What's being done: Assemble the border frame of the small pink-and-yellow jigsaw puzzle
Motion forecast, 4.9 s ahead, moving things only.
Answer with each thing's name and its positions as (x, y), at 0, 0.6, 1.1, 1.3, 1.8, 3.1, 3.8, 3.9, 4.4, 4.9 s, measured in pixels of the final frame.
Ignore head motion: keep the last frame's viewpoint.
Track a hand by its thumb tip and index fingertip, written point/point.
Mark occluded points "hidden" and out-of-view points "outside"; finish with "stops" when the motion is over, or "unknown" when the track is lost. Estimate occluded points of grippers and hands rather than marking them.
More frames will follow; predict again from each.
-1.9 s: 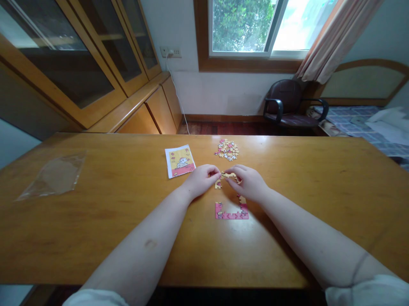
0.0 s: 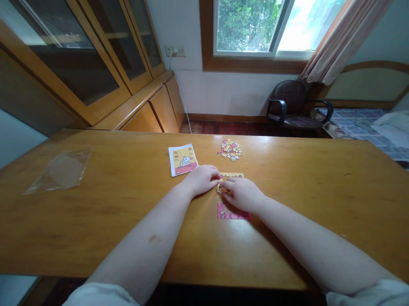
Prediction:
yellow puzzle edge piece: (207, 174) (207, 174) (207, 174) (207, 174) (207, 174) (207, 176) (220, 179) (222, 179) (222, 184) (221, 194)
left hand: (219, 181)/(220, 181) (219, 181)/(220, 182) (220, 186)/(220, 181) (220, 185)/(220, 181) (202, 169)/(206, 166) (203, 175)/(205, 175) (217, 181)/(218, 180) (217, 182)/(218, 182) (218, 185)/(219, 184) (214, 183)/(215, 184)
right hand: (224, 193)/(221, 189) (227, 188)/(222, 187) (228, 192)/(223, 192) (229, 188)/(224, 188) (241, 169)/(236, 170) (240, 170)/(235, 171) (227, 183)/(224, 182) (228, 184)/(225, 183) (226, 187)/(225, 190) (225, 194)/(225, 196)

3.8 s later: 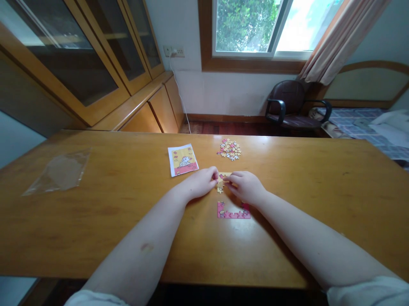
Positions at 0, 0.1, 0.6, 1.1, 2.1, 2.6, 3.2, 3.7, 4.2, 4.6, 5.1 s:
yellow puzzle edge piece: (220, 179) (221, 179) (222, 183) (220, 194) stops
yellow puzzle edge piece: (206, 180) (206, 180) (206, 180) (206, 180) (206, 180) (206, 180) (206, 180) (206, 180) (207, 181) (209, 181) (223, 194)
left hand: (216, 181)/(217, 180) (216, 182)/(217, 181) (217, 185)/(218, 184) (214, 183)/(214, 184) (214, 192)/(213, 190) (214, 191)/(213, 189) (217, 194)/(214, 189) (206, 178)/(203, 176) (207, 184)/(203, 181) (208, 183)/(207, 182) (221, 195)/(222, 195)
right hand: (226, 182)/(223, 182) (227, 183)/(224, 183) (225, 187)/(224, 190) (224, 194)/(225, 196) (225, 194)/(226, 196) (224, 195)/(225, 196) (226, 198)/(224, 200) (230, 181)/(227, 183) (230, 179)/(227, 182) (233, 172)/(231, 175) (233, 173)/(230, 175)

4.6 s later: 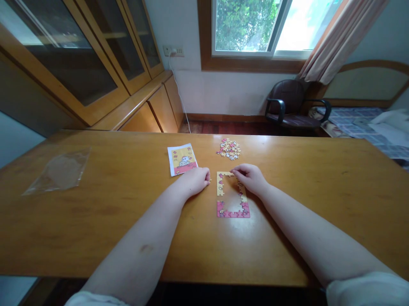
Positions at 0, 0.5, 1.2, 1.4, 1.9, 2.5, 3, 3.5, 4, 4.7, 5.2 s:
yellow puzzle edge piece: (209, 180) (223, 193) (221, 197) stops
left hand: (208, 183)/(207, 182) (221, 195)/(222, 194) (217, 197)/(219, 193) (217, 197)/(217, 193) (215, 194)/(213, 192) (216, 196)/(212, 191) (216, 198)/(212, 191) (223, 193)/(223, 171) (222, 206)/(225, 172) (222, 207)/(225, 174) (224, 181)/(225, 173)
right hand: (233, 172)/(230, 174) (233, 172)/(230, 175) (233, 172)/(230, 175) (232, 172)/(230, 175) (229, 182)/(228, 182) (224, 200)/(230, 199) (223, 199)/(229, 198) (239, 170)/(241, 172) stops

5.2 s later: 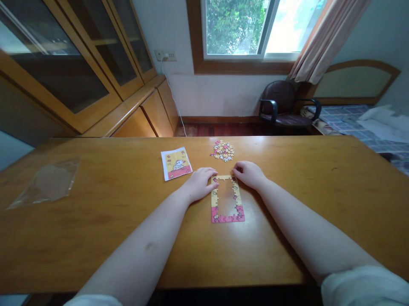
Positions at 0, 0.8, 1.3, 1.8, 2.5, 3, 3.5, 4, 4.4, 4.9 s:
left hand: (218, 184)/(219, 176) (208, 157)/(208, 164) (222, 165)/(222, 156) (224, 167)/(221, 158) (225, 166)/(227, 163) (217, 162)/(218, 158) (215, 161)/(215, 155) (213, 161)/(211, 156) (219, 164)/(218, 156) (224, 166)/(222, 157)
right hand: (234, 170)/(237, 173) (237, 157)/(238, 161) (230, 162)/(225, 159) (233, 158)/(229, 159) (230, 163)/(228, 163) (235, 160)/(234, 161) (237, 160)/(234, 161) (231, 161)/(228, 161) (232, 159)/(229, 159) (225, 164)/(226, 152)

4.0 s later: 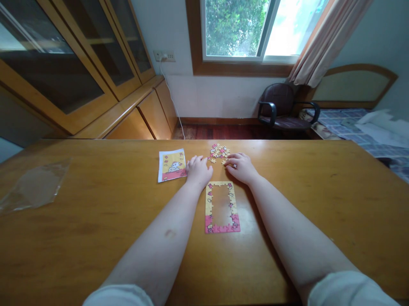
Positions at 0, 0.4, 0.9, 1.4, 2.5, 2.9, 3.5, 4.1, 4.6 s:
left hand: (209, 166)/(207, 160) (215, 169)/(214, 160) (220, 171)/(218, 162) (219, 171)/(218, 162) (214, 169)/(213, 159) (215, 167)/(214, 158) (214, 166)/(213, 158) stops
right hand: (228, 166)/(225, 166) (229, 164)/(226, 164) (221, 169)/(222, 157) (223, 166)/(226, 157) (219, 172)/(220, 155) (216, 171)/(219, 154) (224, 163)/(223, 157) (239, 160)/(232, 161) (222, 169)/(218, 159)

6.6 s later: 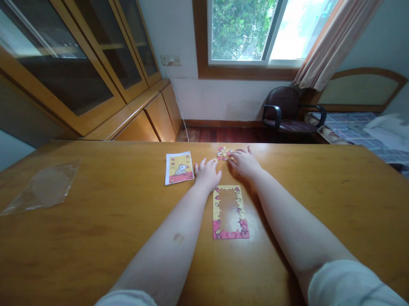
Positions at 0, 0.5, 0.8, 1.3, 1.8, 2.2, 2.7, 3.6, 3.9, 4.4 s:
left hand: (220, 171)/(218, 161) (214, 169)/(216, 160) (208, 167)/(212, 159) (208, 168)/(211, 161) (211, 169)/(214, 162) (211, 169)/(215, 162) (216, 170)/(221, 164) (219, 171)/(224, 168) stops
right hand: (230, 160)/(227, 159) (228, 169)/(221, 171) (218, 169)/(219, 156) (226, 167)/(220, 168) (228, 160)/(229, 151) (232, 160)/(229, 162) (235, 157)/(230, 154) (235, 156)/(231, 155) (242, 156)/(234, 156) (234, 158)/(228, 154)

